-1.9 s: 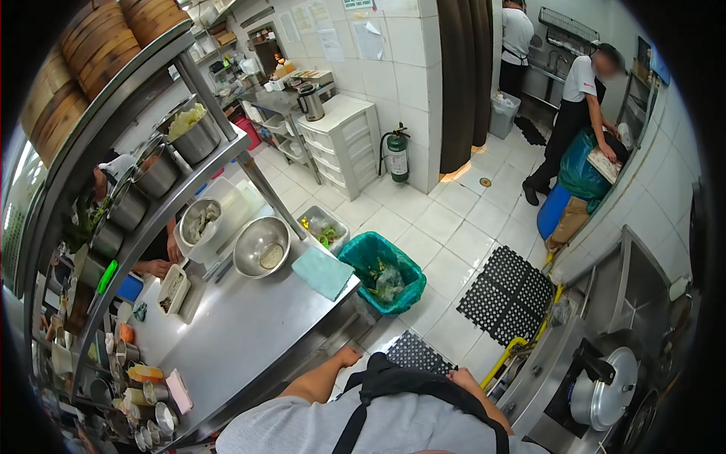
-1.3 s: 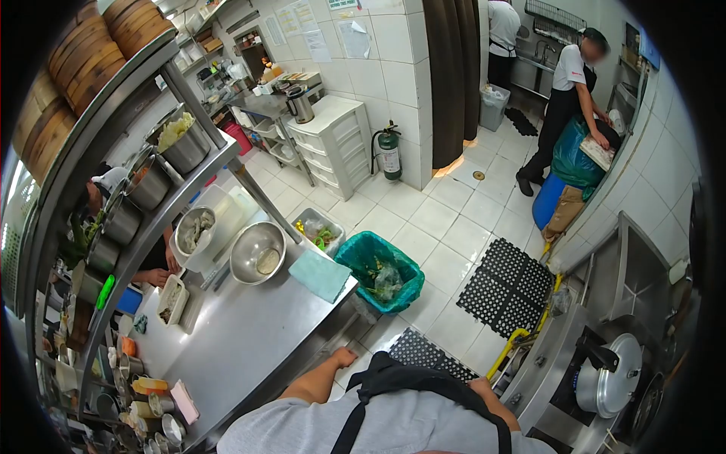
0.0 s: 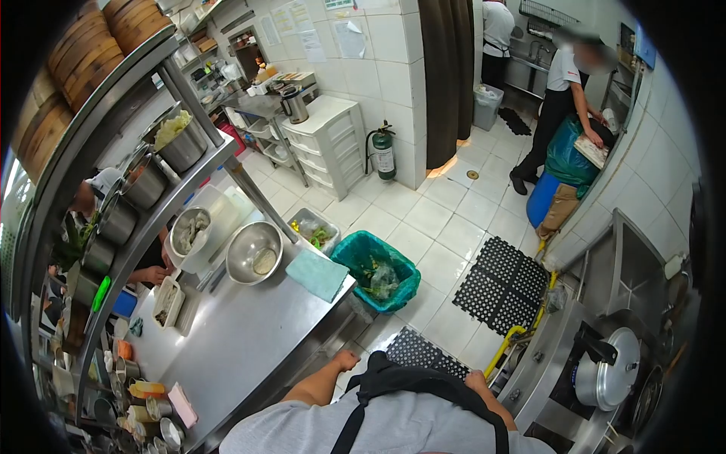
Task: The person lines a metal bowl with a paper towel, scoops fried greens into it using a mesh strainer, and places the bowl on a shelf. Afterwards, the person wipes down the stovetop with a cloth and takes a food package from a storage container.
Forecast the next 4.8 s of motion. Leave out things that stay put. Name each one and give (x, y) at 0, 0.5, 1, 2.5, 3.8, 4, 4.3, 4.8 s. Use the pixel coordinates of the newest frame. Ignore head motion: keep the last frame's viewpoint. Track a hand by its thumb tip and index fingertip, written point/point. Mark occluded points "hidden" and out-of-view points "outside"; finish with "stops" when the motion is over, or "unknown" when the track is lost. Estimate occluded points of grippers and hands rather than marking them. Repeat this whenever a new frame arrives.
left hand: (360, 354)/(356, 359) (360, 354)/(355, 360) (357, 353)/(353, 357) (381, 341)/(377, 342) (378, 349)/(376, 352) (378, 347)/(376, 351) unknown
right hand: (467, 381)/(469, 379) (461, 377)/(463, 382) (463, 379)/(460, 384) (440, 405)/(439, 408) (543, 347)/(533, 352) (542, 347)/(532, 352) (542, 347)/(533, 353) (505, 340)/(501, 347)

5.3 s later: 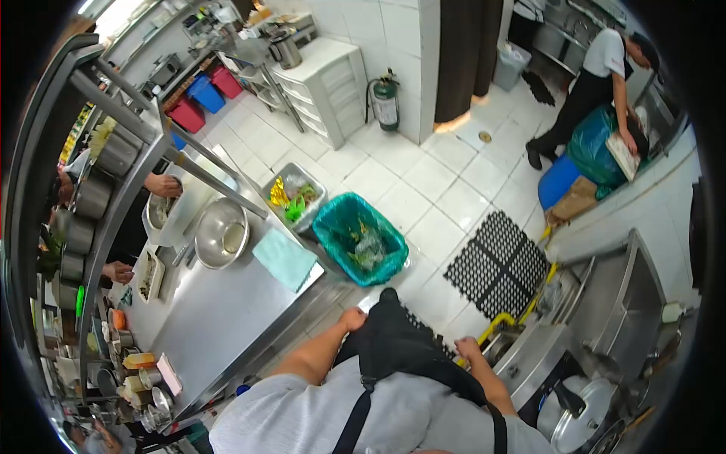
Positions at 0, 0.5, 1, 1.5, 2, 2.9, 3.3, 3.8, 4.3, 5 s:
dark brown curtain: (465, 54) (465, 54) (465, 54) (465, 54) (465, 54) outside outside outside outside outside
left hand: (367, 312)/(363, 314) (391, 275)/(386, 276) (413, 228)/(407, 229) (432, 170)/(428, 174) (415, 42)/(409, 42) outside (426, 8)/(414, 7) (486, 60)/(476, 61) (418, 4)/(415, 2) (453, 23)/(450, 24)
right hand: (455, 337)/(456, 343) (486, 296)/(486, 300) (501, 275)/(499, 280) (521, 161)/(519, 166) (474, 88)/(473, 91) outside outside outside outside (530, 54)/(527, 55)

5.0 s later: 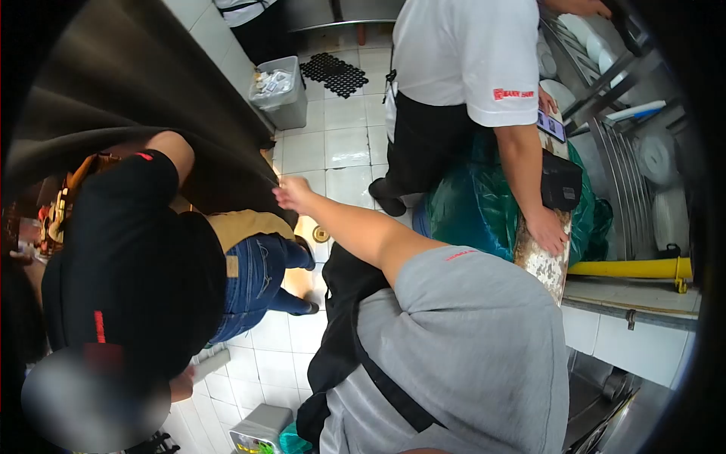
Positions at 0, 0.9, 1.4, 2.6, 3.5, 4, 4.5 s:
dark brown curtain: (142, 102) (156, 93) (156, 93) (156, 93) hidden hidden hidden
left hand: (170, 338)/(170, 336) (302, 286)/(302, 289) (296, 255)/(294, 257) (315, 250)/(312, 248) (347, 329)/(344, 320) (357, 362)/(353, 352) (385, 357)/(382, 349)
right hand: (278, 179)/(277, 184) (350, 202)/(354, 209) (378, 217)/(382, 227) (383, 357)/(380, 360) (328, 439)/(325, 436) (312, 420)/(309, 416) (327, 427)/(321, 424)

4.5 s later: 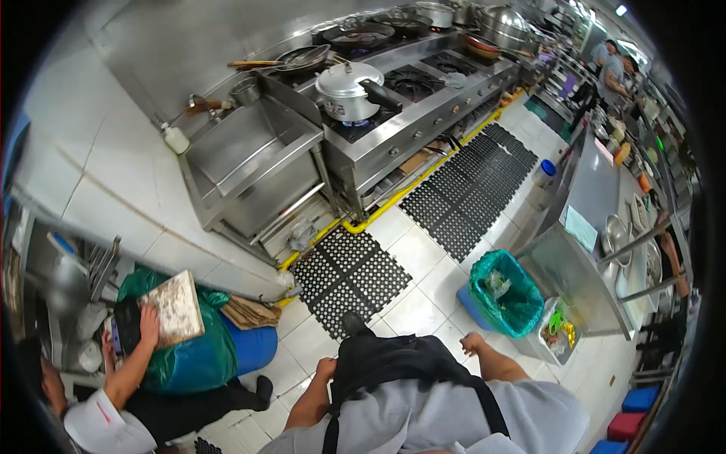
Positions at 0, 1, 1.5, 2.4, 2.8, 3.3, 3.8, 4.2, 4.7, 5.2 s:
left hand: (339, 356)/(337, 361) (336, 259)/(333, 264) (374, 194)/(372, 199) (386, 211)/(380, 215) (366, 210)/(363, 214) (413, 182)/(410, 186) (456, 160)/(451, 164) (470, 149)/(463, 153) (484, 122)/(480, 126) (478, 119)/(474, 123)
right hand: (460, 338)/(462, 345) (451, 312)/(451, 318) (474, 223)/(473, 227) (480, 240)/(480, 244) (472, 245)/(472, 251) (490, 237)/(488, 244) (520, 185)/(518, 189) (510, 130)/(505, 135) unknown

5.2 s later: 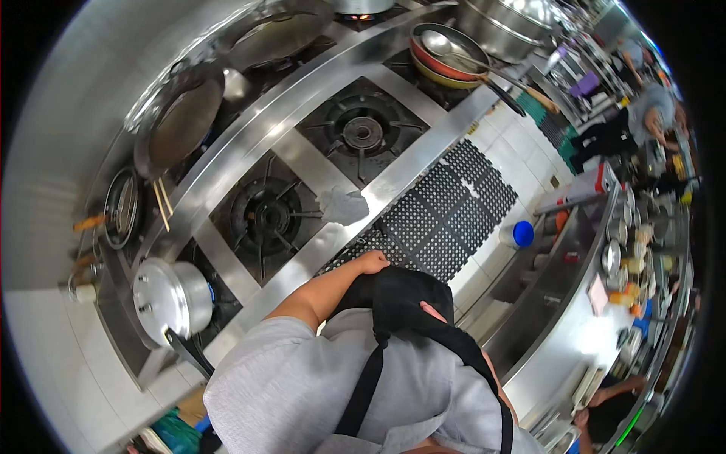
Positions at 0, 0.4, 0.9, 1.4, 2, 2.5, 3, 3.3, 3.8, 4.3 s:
gray cloth: (344, 207) (344, 207) (340, 197) (204, 193) (308, 104) (375, 63) (435, 112) (404, 162) (332, 197) (307, 165)
left hand: (389, 262)/(383, 262) (385, 266)/(381, 268) (366, 198)/(343, 188) (216, 184)/(206, 191) (322, 97)/(313, 98) (391, 60)/(384, 55) (440, 120)/(439, 108) (413, 176)/(414, 154) (354, 190)/(338, 173) (327, 159)/(311, 150)

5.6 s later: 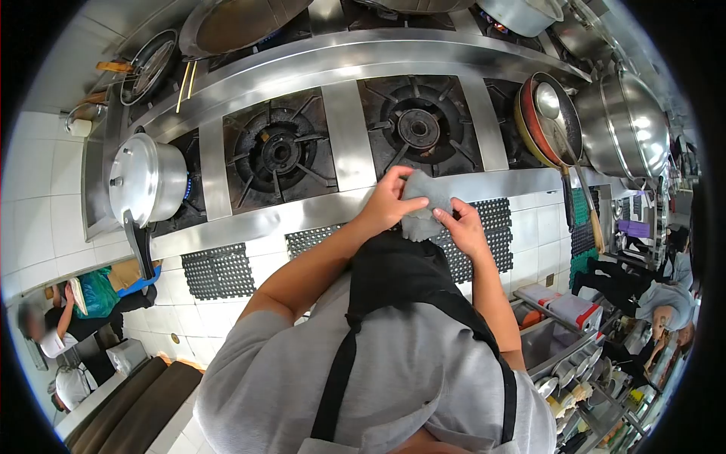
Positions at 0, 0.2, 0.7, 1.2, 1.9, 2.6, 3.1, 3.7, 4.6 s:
gray cloth: (424, 207) (441, 209) (413, 210) (411, 201) (414, 194) (416, 199) (439, 202) (342, 230) (349, 231)
left hand: (422, 198)/(416, 177) (394, 204)/(390, 195) (398, 209)/(396, 204) (395, 186)/(392, 185) (368, 165)/(374, 154) (352, 178)/(354, 170) (330, 164)/(333, 158) (297, 232)/(298, 221) (268, 265)/(275, 263)
right hand: (435, 211)/(437, 209) (445, 203)/(451, 206) (419, 204)/(431, 195) (427, 202)/(434, 184) (457, 186)/(458, 176) (472, 182)/(469, 185) (542, 184)/(535, 181) (386, 194)/(379, 189) (397, 188)/(394, 182)

